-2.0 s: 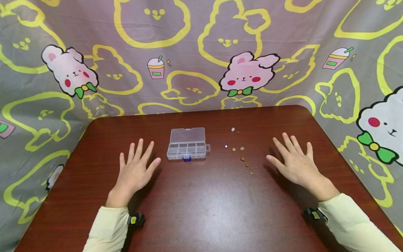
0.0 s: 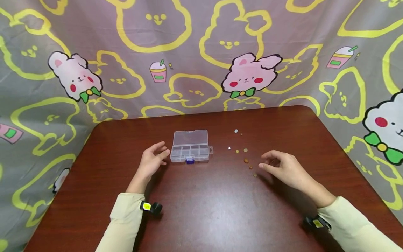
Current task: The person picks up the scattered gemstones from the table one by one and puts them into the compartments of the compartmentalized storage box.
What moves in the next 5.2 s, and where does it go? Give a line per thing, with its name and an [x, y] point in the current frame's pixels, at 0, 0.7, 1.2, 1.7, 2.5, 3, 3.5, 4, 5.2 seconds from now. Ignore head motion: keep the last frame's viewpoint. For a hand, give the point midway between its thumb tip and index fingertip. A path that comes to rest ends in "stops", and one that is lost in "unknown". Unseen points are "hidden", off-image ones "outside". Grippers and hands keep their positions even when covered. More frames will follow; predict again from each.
small olive-yellow gemstone: [255, 176] [255, 176] [255, 176] [255, 176] [253, 173] [248, 172] [235, 168] [217, 164] [196, 153]
right hand: [260, 164] [258, 173] [256, 172] [256, 173] [255, 174] [250, 174] [235, 169] [218, 163] [195, 154]

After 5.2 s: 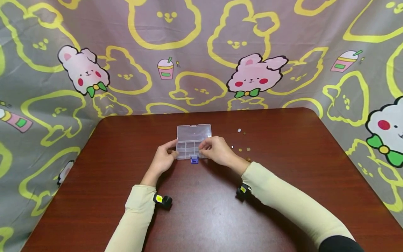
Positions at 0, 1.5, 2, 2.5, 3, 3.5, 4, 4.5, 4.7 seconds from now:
small olive-yellow gemstone: [200, 150] [183, 143] [180, 142] [181, 144] stops
right hand: [199, 151] [182, 143] [180, 143] [182, 143] [191, 146] [206, 150] [222, 156] [238, 164] [245, 166]

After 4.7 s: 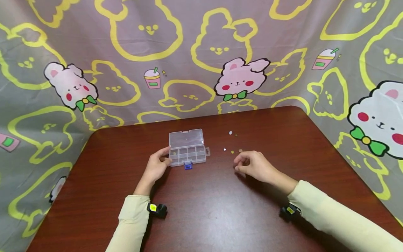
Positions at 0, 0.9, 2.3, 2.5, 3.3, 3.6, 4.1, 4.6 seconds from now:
larger amber gemstone: [241, 161] [241, 161] [241, 160] [241, 160] [236, 160] [231, 160] [221, 159] [209, 157]
right hand: [236, 167] [244, 162] [241, 162] [241, 162] [236, 162] [232, 162] [221, 160] [209, 157]

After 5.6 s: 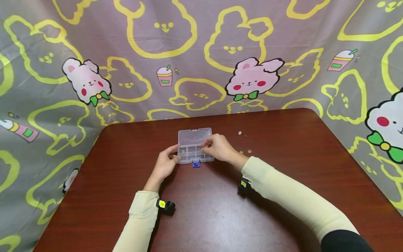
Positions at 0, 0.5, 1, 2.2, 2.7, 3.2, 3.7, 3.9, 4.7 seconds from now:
larger amber gemstone: [202, 148] [194, 148] [190, 147] [189, 148] [190, 152] stops
right hand: [202, 149] [194, 148] [189, 147] [189, 148] [191, 148] [200, 149] [212, 156] [219, 160] [248, 171]

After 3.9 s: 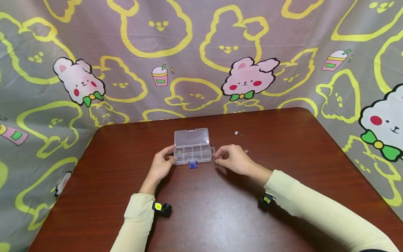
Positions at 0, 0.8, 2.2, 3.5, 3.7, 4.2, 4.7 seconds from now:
right hand: [215, 160] [245, 171] [253, 167] [254, 168] [253, 168] [252, 167] [246, 166]

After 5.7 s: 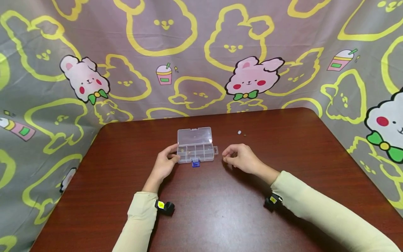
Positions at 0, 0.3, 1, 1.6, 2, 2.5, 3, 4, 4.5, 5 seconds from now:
small orange-brown gemstone: [224, 158] [217, 155] [207, 149] [200, 146] [199, 146] [199, 147] hidden hidden hidden hidden
right hand: [224, 158] [217, 156] [206, 150] [200, 146] [199, 145] [199, 146] [205, 146] [228, 151] [244, 154] [251, 154]

